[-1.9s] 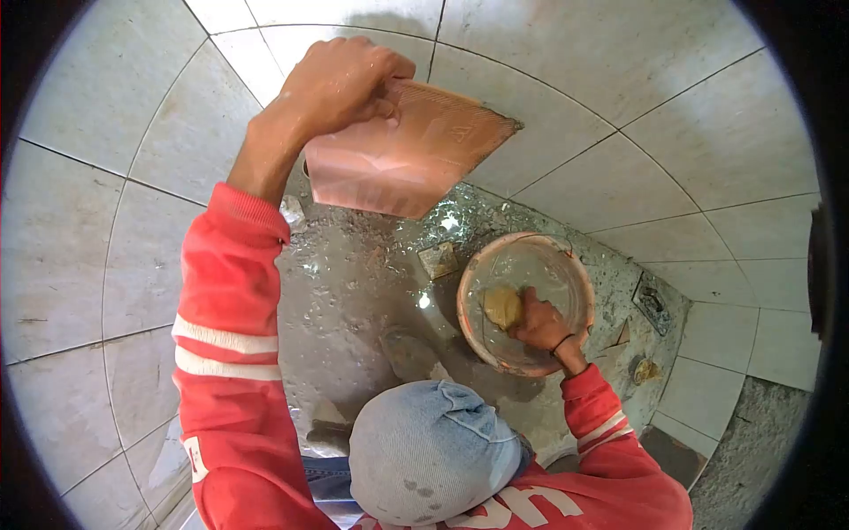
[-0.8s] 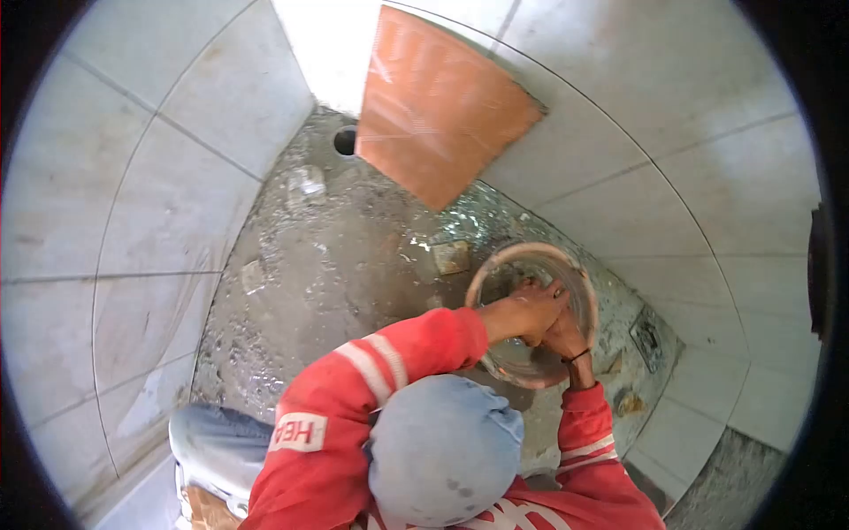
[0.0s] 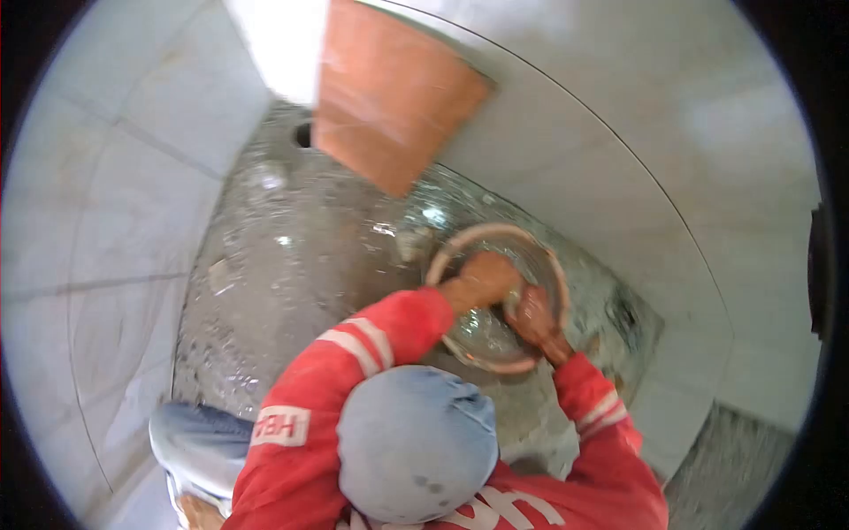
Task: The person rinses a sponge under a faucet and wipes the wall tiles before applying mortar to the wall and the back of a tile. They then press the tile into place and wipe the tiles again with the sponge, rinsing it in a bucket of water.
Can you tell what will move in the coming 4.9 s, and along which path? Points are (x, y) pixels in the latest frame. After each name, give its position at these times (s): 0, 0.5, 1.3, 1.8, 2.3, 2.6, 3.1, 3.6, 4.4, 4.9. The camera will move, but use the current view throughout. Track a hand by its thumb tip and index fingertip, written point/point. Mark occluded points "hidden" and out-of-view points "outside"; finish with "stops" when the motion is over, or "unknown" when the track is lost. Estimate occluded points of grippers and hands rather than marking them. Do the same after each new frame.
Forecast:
yellow sponge: (512, 299) (421, 150) hidden hidden (108, 519) hidden hidden (146, 458) (162, 418) (163, 433)
left hand: (503, 293)/(504, 285) (366, 171)/(364, 143) unknown
right hand: (505, 310)/(513, 286) (439, 157)/(423, 149) unknown

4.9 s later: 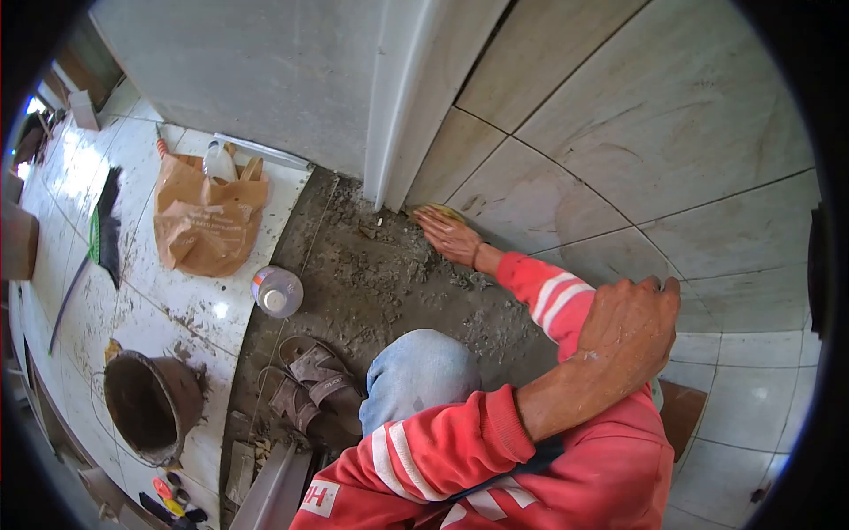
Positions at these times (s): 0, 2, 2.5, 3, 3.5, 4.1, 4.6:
left hand: (659, 316)/(652, 303) (606, 336)/(600, 307) (600, 334)/(594, 306) (619, 351)/(614, 319) unknown

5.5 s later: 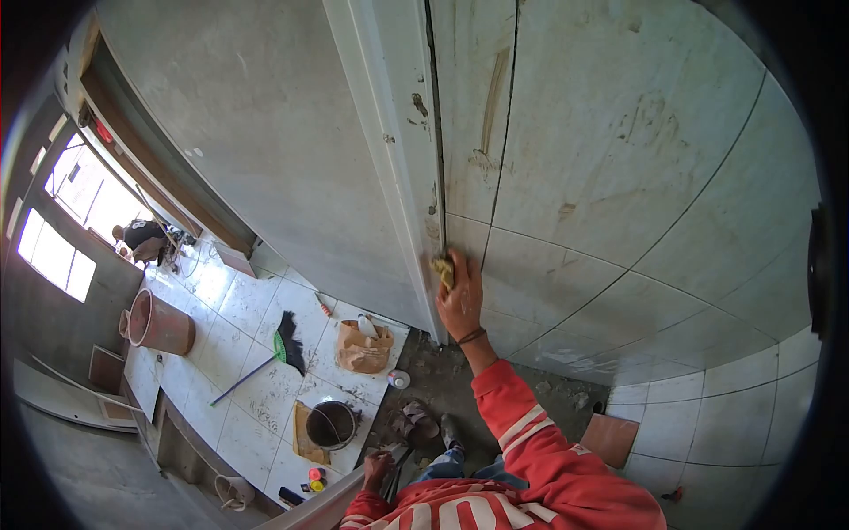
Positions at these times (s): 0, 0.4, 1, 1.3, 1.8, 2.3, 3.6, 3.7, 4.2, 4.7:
yellow sponge: (443, 272) (470, 365) (486, 351) (532, 338) (498, 366) (457, 9) (457, 329) (483, 237) outside outside
left hand: (391, 451)/(392, 450) (457, 379)/(449, 365) (474, 349)/(479, 336) (532, 378)/(515, 341) (500, 362)/(487, 339) (420, 352)/(415, 338) (429, 370)/(431, 362) (436, 361)/(437, 353) (429, 367)/(434, 363) (413, 340)/(416, 335)
right hand: (450, 281)/(456, 252) (464, 376)/(472, 364) (499, 376)/(518, 323) (543, 347)/(517, 326) (493, 388)/(503, 349) (447, 35)/outside (457, 323)/(465, 308) (479, 247)/(490, 216) outside (675, 20)/outside

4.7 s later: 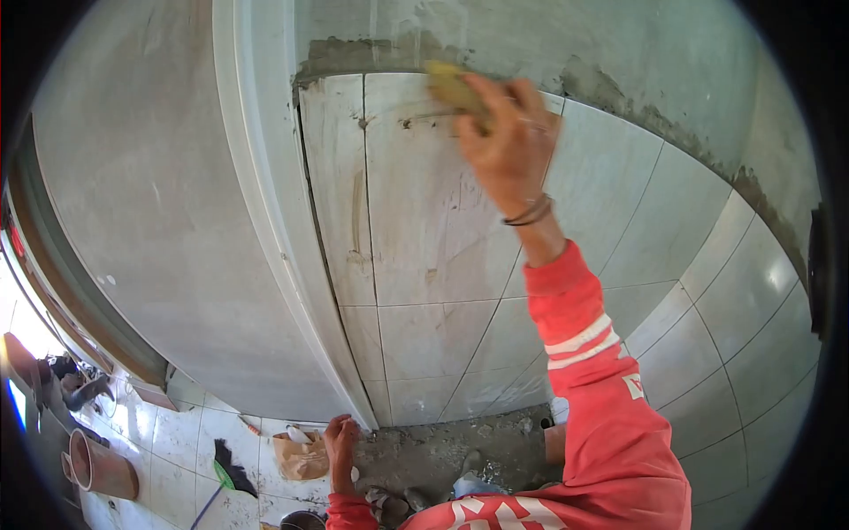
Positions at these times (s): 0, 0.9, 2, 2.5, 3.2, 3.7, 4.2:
yellow sponge: (459, 94) (372, 305) (569, 504) (562, 499) (559, 502) (556, 504) (561, 497)
left hand: (347, 422)/(347, 418) (387, 444)/(389, 442) (422, 526)/(420, 528) outside/(485, 526) (565, 497)/(565, 495) (561, 499)/(552, 501) (560, 501)/(556, 502)
right hand: (473, 116)/(476, 85) (386, 310)/(368, 295) (575, 493)/(568, 500) (556, 501)/(568, 500) (557, 503)/(555, 505) (553, 507)/(557, 506) (550, 506)/(561, 501)

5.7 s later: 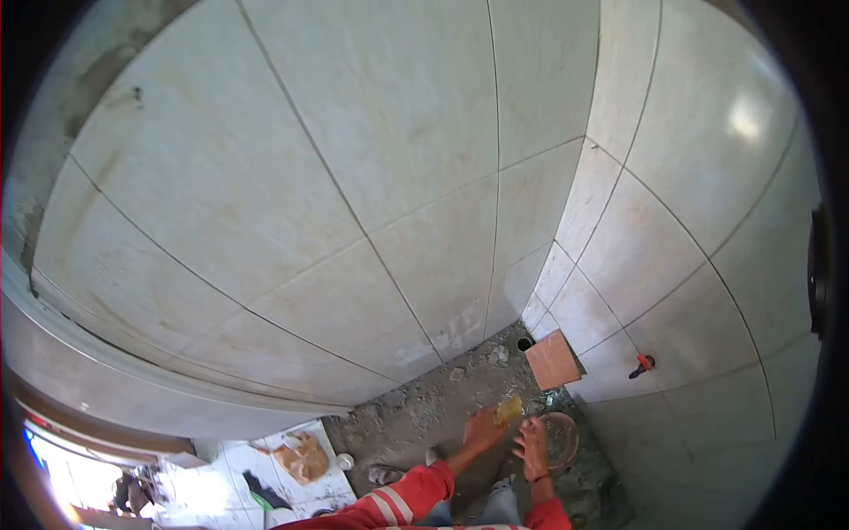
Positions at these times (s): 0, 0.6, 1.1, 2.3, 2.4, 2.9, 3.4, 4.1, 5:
yellow sponge: (508, 411) (422, 42) outside (565, 179) (571, 171) (577, 154) (530, 268) (499, 312) (44, 345)
left hand: (510, 426)/(504, 412) (226, 299)/(184, 276) (257, 255)/(188, 249) (261, 256)/(202, 250) (259, 261)/(202, 250) (263, 258)/(202, 246) (259, 262)/(193, 256) (268, 292)/(214, 283) (52, 343)/(34, 352)
right hand: (525, 425)/(531, 417) (398, 69)/(467, 26) outside (559, 179)/(575, 168) (563, 170)/(578, 160) (573, 155)/(587, 148) (535, 255)/(528, 255) (498, 306)/(492, 307) (366, 388)/(366, 382)

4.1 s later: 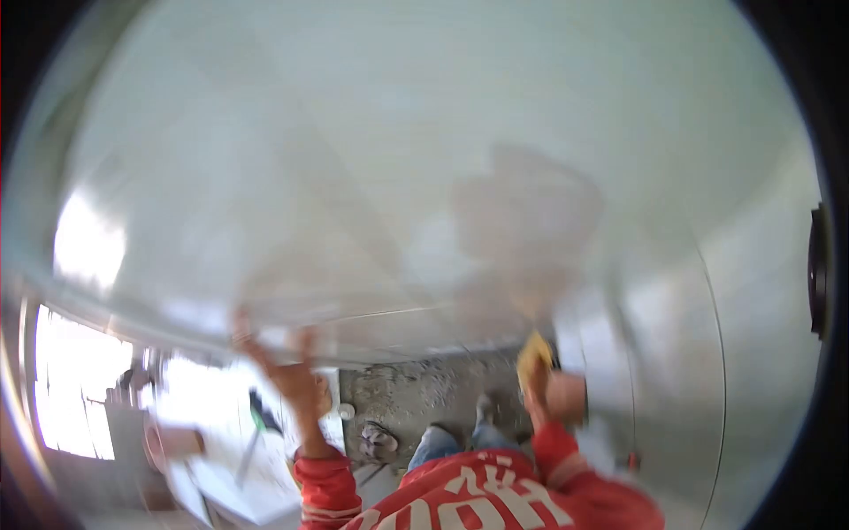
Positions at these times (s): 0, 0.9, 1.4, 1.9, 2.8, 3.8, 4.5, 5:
yellow sponge: (535, 360) (79, 341) (51, 296) (63, 294) (182, 350) (93, 310) (256, 380) (77, 304)
left hand: (312, 334)/(255, 325) (87, 338)/(70, 348) (58, 300)/(51, 303) (68, 296)/(61, 301) (183, 347)/(166, 345) (103, 313)/(96, 316) (254, 375)/(254, 373) (76, 282)/(67, 295)
right hand: (536, 356)/(531, 351) (386, 396)/(388, 389) (422, 390)/(424, 387) (451, 389)/(451, 386) (501, 397)/(499, 399) (482, 420)/(480, 422) (504, 422)/(504, 423) (501, 430)/(502, 431)

